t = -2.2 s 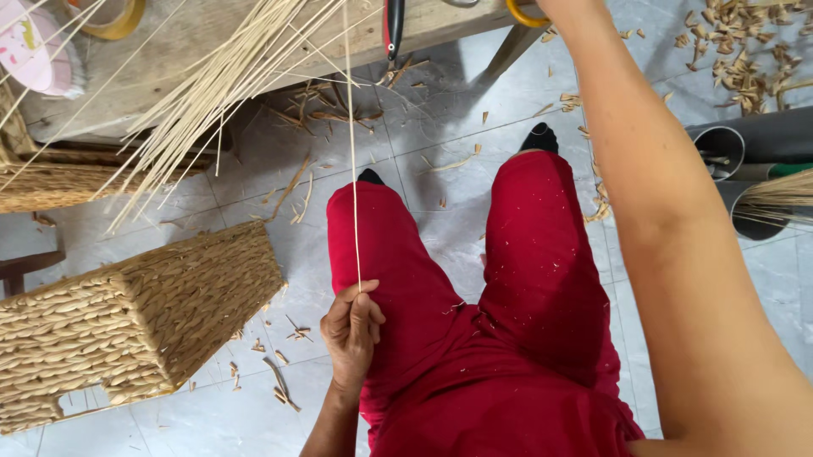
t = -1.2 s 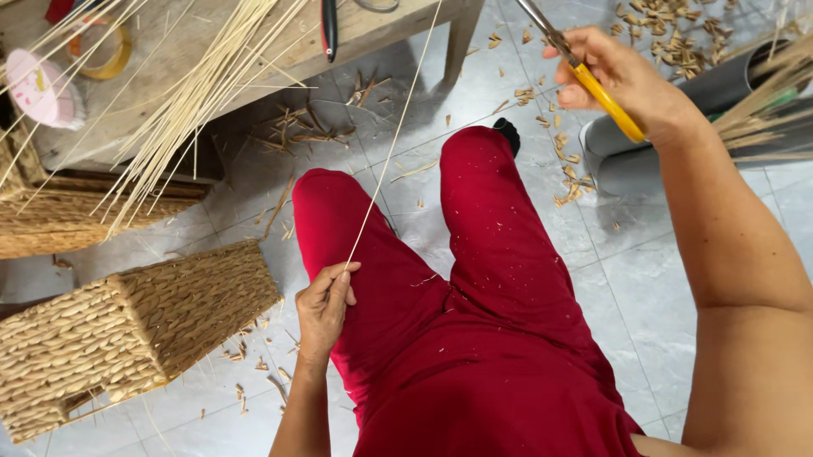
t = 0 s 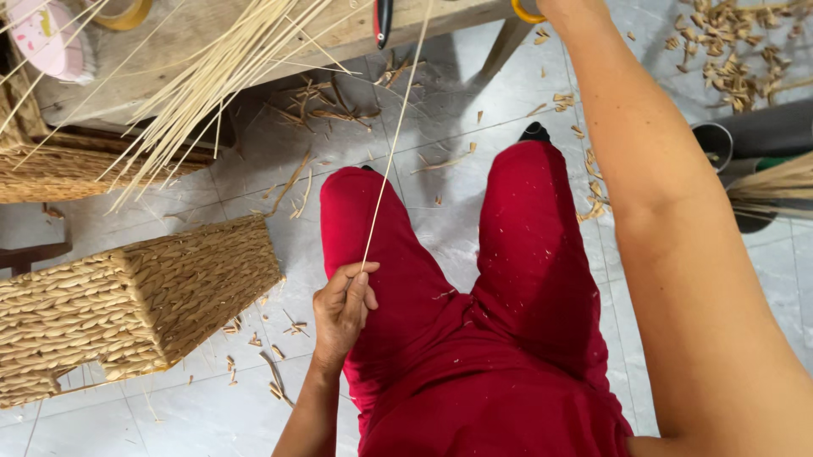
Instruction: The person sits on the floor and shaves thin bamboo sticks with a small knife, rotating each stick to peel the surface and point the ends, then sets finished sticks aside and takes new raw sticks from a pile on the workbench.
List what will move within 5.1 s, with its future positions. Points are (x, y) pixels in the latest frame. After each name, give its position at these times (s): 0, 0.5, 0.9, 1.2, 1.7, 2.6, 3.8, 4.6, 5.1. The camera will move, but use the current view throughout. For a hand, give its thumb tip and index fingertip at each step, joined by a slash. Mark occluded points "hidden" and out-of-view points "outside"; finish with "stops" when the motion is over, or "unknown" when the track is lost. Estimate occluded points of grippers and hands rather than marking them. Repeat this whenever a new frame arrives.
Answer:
thin bamboo stick: (398, 133) (384, 137) (366, 132) (378, 131) (488, 203) (454, 228) (456, 227) (470, 222) (471, 215)
small black-handled knife: (385, 13) (385, 13) (474, 79) (524, 116) (530, 222) (479, 269) (464, 282) (546, 233) (552, 232)
left hand: (363, 275)/(376, 267) (368, 273)/(381, 268) (363, 260)/(374, 250) (366, 232)/(377, 224) (422, 263)/(434, 247) (405, 284)/(416, 276) (410, 278)/(418, 274) (406, 284)/(414, 280) (408, 276)/(417, 271)

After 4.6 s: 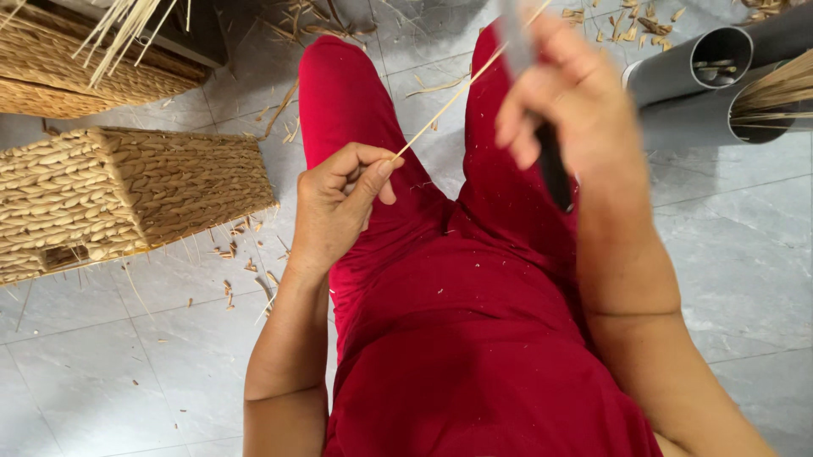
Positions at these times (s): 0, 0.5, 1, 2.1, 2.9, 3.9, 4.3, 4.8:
small black-handled knife: (536, 99) (543, 98) (463, 145) (466, 153) (537, 107) (483, 137) (483, 130) (541, 99)
left hand: (388, 162)/(398, 162) (392, 156)/(402, 154) (402, 155)/(412, 153) (401, 166)/(412, 165) (404, 167)/(414, 165) (407, 157)/(413, 156) (405, 160)/(411, 160) (399, 171)/(402, 174)
right hand: (520, 82)/(500, 27) (520, 81)/(502, 30) (463, 129)/(437, 93) (462, 138)/(437, 116) (510, 83)/(491, 59) (489, 122)/(461, 91) (484, 122)/(459, 93) (535, 72)/(515, 58)

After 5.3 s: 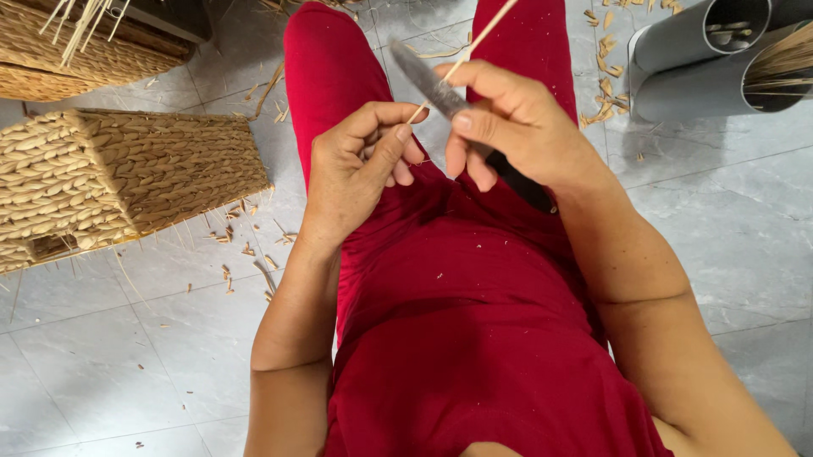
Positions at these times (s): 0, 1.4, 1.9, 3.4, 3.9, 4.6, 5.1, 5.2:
thin bamboo stick: (455, 67) (446, 56) (441, 57) (424, 75) (422, 44) (435, 40) (442, 69) (447, 64)
small black-handled knife: (469, 123) (474, 110) (495, 81) (536, 67) (441, 114) (467, 101) (624, 42) (583, 54)
left hand: (405, 127)/(416, 116) (410, 117)/(426, 104) (397, 109)/(405, 90) (326, 183)/(342, 184) (382, 128)/(397, 118) (364, 138)/(379, 130) (323, 173)/(336, 170) (338, 172)/(353, 162)
right hand: (461, 110)/(430, 69) (469, 101)/(443, 50) (489, 84)/outside (520, 36)/outside (437, 97)/(420, 51) (462, 80)/(449, 30) outside (575, 3)/outside

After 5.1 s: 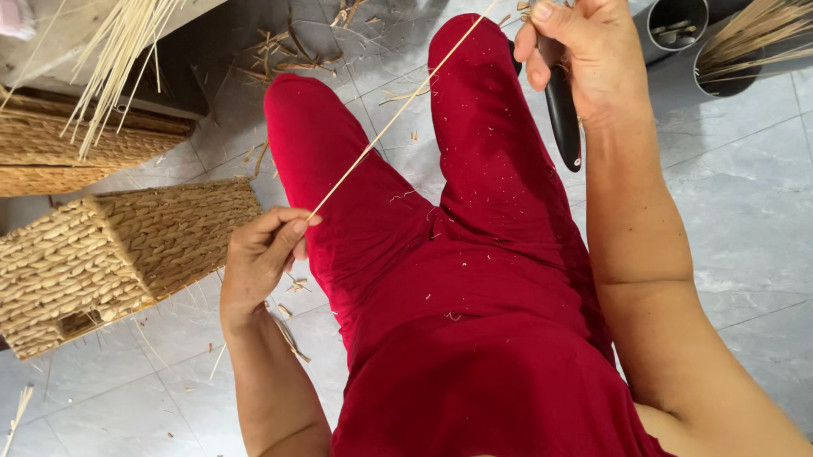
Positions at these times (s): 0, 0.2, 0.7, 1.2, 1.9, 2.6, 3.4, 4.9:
thin bamboo stick: (400, 110) (403, 105) (409, 112) (311, 109) (404, 108) (408, 110) (406, 105) (412, 110)
small black-handled knife: (553, 63) (518, 79) (588, 46) (613, 47) (480, 106) (449, 141) (426, 168) (459, 126)
left hand: (307, 218)/(319, 213) (320, 215)/(333, 204) (297, 235)/(307, 233) (285, 197)/(296, 190) (352, 185)/(363, 180) (363, 175)/(374, 172) (370, 164)/(376, 159) (370, 171)/(375, 164)
right hand: (523, 18)/outside (500, 39)/outside outside outside (469, 90)/(452, 48) (438, 135)/(417, 102) (413, 155)/(390, 122) (434, 117)/(411, 77)

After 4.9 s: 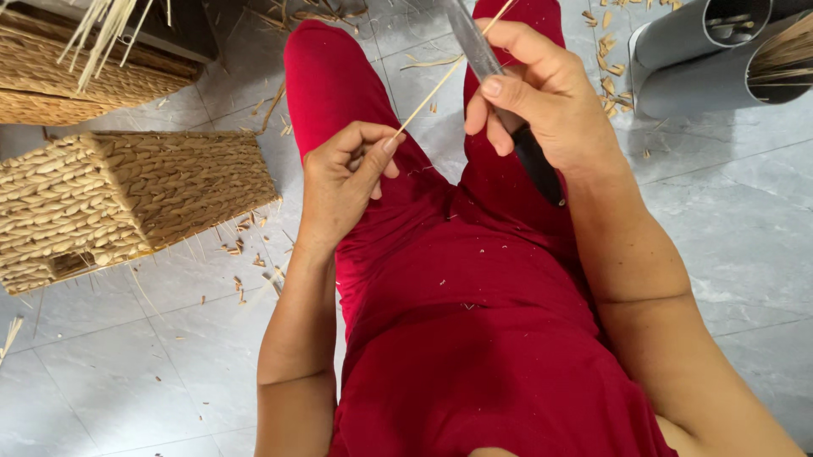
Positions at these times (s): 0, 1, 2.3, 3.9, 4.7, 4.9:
thin bamboo stick: (450, 72) (445, 77) (448, 78) (381, 77) (420, 80) (418, 76)
small black-handled knife: (502, 96) (501, 97) (474, 119) (632, 48) (456, 112) (445, 121)
left hand: (396, 136)/(401, 129) (396, 135)/(403, 132) (408, 126)/(413, 126) (328, 152)/(336, 146) (380, 136)/(383, 127) (378, 131)/(375, 126)
right hand: (477, 83)/(456, 34) (473, 80)/(450, 42) (463, 108)/(437, 75) outside (436, 96)/(413, 57) (428, 107)/(405, 65)

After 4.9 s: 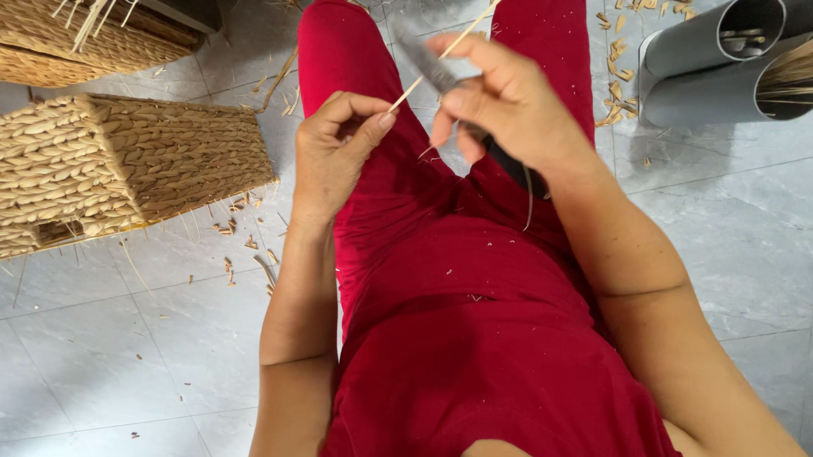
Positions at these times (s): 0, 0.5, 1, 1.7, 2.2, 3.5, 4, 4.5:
thin bamboo stick: (438, 61) (442, 65) (435, 74) (460, 64) (465, 57) (467, 72) (467, 58) (454, 55)
small black-handled knife: (464, 109) (578, 55) (528, 72) (468, 124) (485, 110) (503, 102) (539, 72) (482, 95)
left hand: (392, 115)/(389, 110) (378, 132)/(375, 124) (369, 138)/(372, 129) (412, 117)/(411, 110) (411, 117)/(416, 105) (387, 133)/(385, 133) (349, 143)/(345, 139) (379, 154)/(380, 117)
right hand: (449, 93)/(427, 47) outside (510, 40)/outside (463, 113)/(439, 77) (471, 95)/(452, 47) (500, 87)/(477, 56) (535, 51)/(514, 20) (472, 77)/(453, 39)

